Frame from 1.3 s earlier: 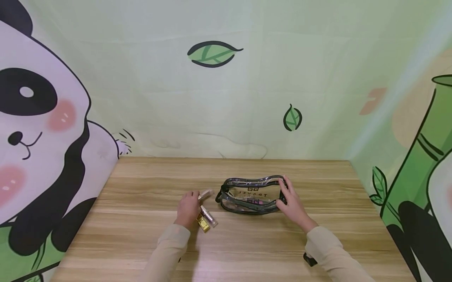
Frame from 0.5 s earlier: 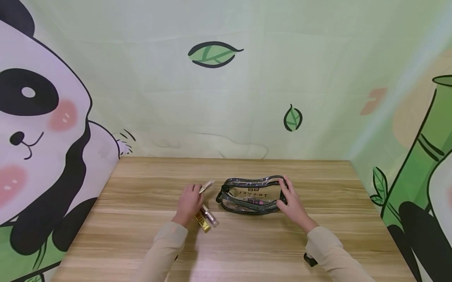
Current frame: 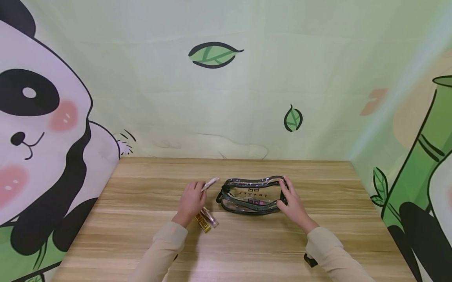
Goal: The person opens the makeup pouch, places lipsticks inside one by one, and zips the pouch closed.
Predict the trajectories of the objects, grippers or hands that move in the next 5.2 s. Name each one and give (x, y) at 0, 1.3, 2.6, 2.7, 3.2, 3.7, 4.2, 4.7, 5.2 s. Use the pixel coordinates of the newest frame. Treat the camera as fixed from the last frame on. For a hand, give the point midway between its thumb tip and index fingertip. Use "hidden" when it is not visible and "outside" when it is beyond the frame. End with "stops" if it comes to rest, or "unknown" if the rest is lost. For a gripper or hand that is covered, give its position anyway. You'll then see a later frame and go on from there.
silver-pink lipstick tube: (209, 184) (236, 183) (253, 193) (253, 193) (255, 195) hidden hidden hidden hidden
left hand: (204, 183) (227, 182) (243, 188) (243, 189) (243, 190) (242, 190) (243, 191) (243, 191) (239, 189)

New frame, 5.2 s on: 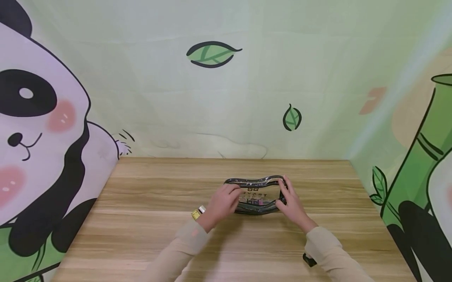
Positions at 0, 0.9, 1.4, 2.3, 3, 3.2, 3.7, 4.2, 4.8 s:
gold rectangular lipstick: (196, 214) (196, 214) (196, 214) (201, 225) (203, 223) (204, 222) (205, 220) (205, 218) (207, 205)
left hand: (238, 189) (216, 187) (210, 195) (199, 209) (198, 212) (198, 213) (199, 213) (198, 210) (199, 200)

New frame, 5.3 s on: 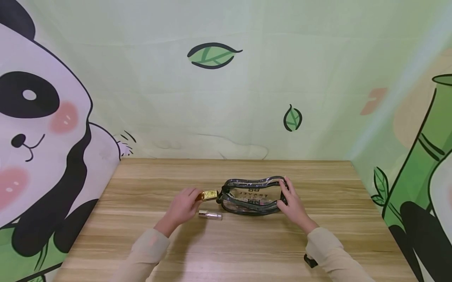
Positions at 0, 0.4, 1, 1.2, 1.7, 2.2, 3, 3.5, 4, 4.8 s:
gold rectangular lipstick: (208, 195) (212, 192) (223, 188) (230, 187) (242, 189) (247, 190) (256, 192) (255, 194) (254, 193) (266, 196)
left hand: (202, 192) (206, 189) (216, 186) (221, 186) (233, 186) (238, 188) (244, 189) stops

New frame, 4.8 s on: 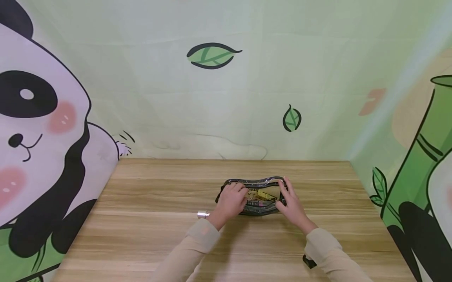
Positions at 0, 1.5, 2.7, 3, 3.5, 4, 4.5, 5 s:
silver-pink lipstick tube: (203, 215) (203, 215) (203, 215) (203, 215) (210, 218) (210, 218) (209, 211) (204, 202)
left hand: (243, 190) (228, 187) (207, 201) (206, 205) (205, 208) (205, 208) (201, 204) (196, 197)

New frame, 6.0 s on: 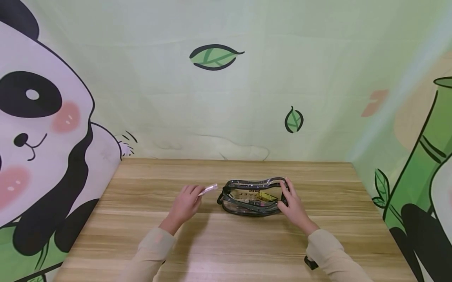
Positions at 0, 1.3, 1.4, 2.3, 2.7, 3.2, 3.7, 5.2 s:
silver-pink lipstick tube: (208, 190) (242, 189) (243, 189) (254, 194) (256, 195) stops
left hand: (202, 188) (232, 185) (233, 185) (244, 189) (243, 189) (244, 191) (244, 193) (226, 186)

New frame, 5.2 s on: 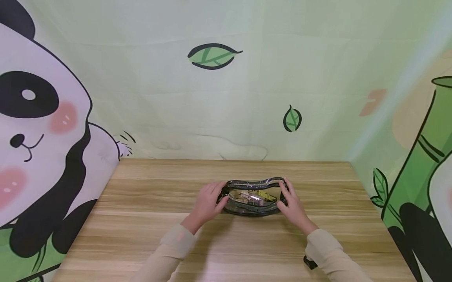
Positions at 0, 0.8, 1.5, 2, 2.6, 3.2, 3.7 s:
left hand: (225, 186) (240, 187) stops
right hand: (273, 186) (273, 184) (272, 184) (273, 185) (282, 187) (278, 193) (278, 197)

